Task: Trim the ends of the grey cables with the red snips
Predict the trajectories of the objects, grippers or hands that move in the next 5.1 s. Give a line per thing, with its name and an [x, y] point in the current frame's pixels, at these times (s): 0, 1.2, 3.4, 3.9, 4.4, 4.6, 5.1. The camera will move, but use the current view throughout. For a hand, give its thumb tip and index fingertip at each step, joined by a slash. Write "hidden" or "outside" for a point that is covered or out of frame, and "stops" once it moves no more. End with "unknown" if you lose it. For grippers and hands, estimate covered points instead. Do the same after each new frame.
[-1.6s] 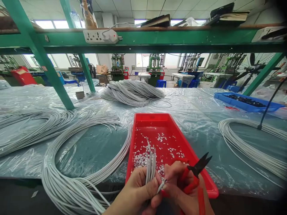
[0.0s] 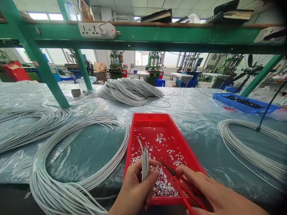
red-handled snips: [180, 182] [188, 169] hidden [186, 171] [185, 169] [183, 167] [176, 151]
bundle of grey cables: [145, 167] [153, 185] [151, 174] [151, 174] [151, 174] [149, 171] [147, 163]
left hand: [160, 167]/[154, 166] [152, 178]/[163, 186] [167, 182]/[161, 182] unknown
right hand: [185, 204]/[172, 166] [185, 174]/[176, 153] unknown

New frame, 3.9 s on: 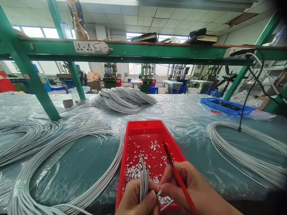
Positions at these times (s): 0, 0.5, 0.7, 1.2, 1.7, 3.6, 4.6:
red-handled snips: [177, 176] [176, 174] [175, 172] [170, 157] [174, 184] [182, 191] [188, 176]
bundle of grey cables: [145, 183] [145, 183] [143, 180] [141, 172] [145, 173] [139, 181] [150, 185]
right hand: [160, 187]/[163, 183] [158, 193]/[156, 187] [149, 189]/[160, 181] [168, 166]/[163, 154] [177, 199]/[166, 172] outside/[176, 177] [156, 198]/[160, 190]

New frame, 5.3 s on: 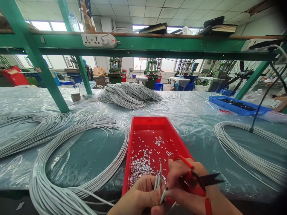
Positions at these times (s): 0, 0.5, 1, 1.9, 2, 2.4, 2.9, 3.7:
red-handled snips: [197, 182] [189, 178] [183, 181] [180, 179] [180, 179] [174, 177] [174, 156] [181, 182]
bundle of grey cables: [159, 183] [153, 175] [149, 169] [151, 173] [151, 172] [146, 168] [145, 169] [149, 171]
left hand: [165, 189]/[162, 206] [157, 175]/[156, 194] [155, 170]/[160, 178] [156, 171]/[157, 190] [157, 170]/[155, 192] [159, 167]/[159, 173] [156, 167]/[156, 164] [163, 169]/[158, 171]
right hand: [164, 192]/[168, 189] [159, 177]/[157, 178] [168, 173]/[169, 179] [163, 175]/[162, 177] [167, 175]/[166, 178] [170, 178]/[172, 182] [166, 182]/[159, 156] [192, 199]/[179, 192]

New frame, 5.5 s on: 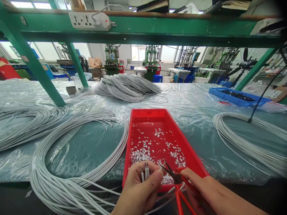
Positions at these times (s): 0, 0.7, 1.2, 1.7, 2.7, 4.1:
red-handled snips: [180, 185] [183, 185] [185, 186] [184, 176] [181, 154] [177, 173]
bundle of grey cables: [146, 175] [144, 175] [149, 174] [151, 175] [154, 170] [146, 167]
left hand: [164, 168]/[157, 178] [165, 169]/[160, 176] [164, 173]/[163, 181] [159, 170]/[169, 184] [177, 175]/[167, 180] [165, 162]/[159, 163]
right hand: outside/[172, 173] outside/[174, 173] [195, 208]/[181, 193] unknown

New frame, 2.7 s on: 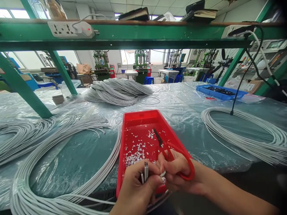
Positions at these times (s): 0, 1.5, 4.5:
red-handled snips: [170, 154] [170, 173] [174, 156]
bundle of grey cables: [145, 174] [138, 172] [150, 175]
left hand: [167, 176]/[159, 182] [154, 164]/[152, 165] [164, 175]/[156, 182]
right hand: [163, 167]/[165, 171] [176, 187]/[168, 174] [155, 170]/[160, 176]

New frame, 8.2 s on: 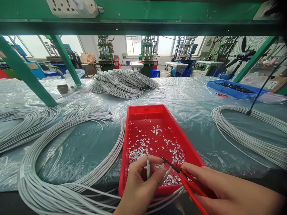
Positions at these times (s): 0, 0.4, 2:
red-handled snips: [186, 178] [209, 159] [198, 178]
bundle of grey cables: [149, 170] [149, 174] [152, 181]
left hand: [170, 166]/[163, 163] [162, 174]/[164, 179] [157, 180]/[163, 193]
right hand: [191, 192]/[183, 189] [199, 170]/[190, 154] [176, 189]/[169, 169]

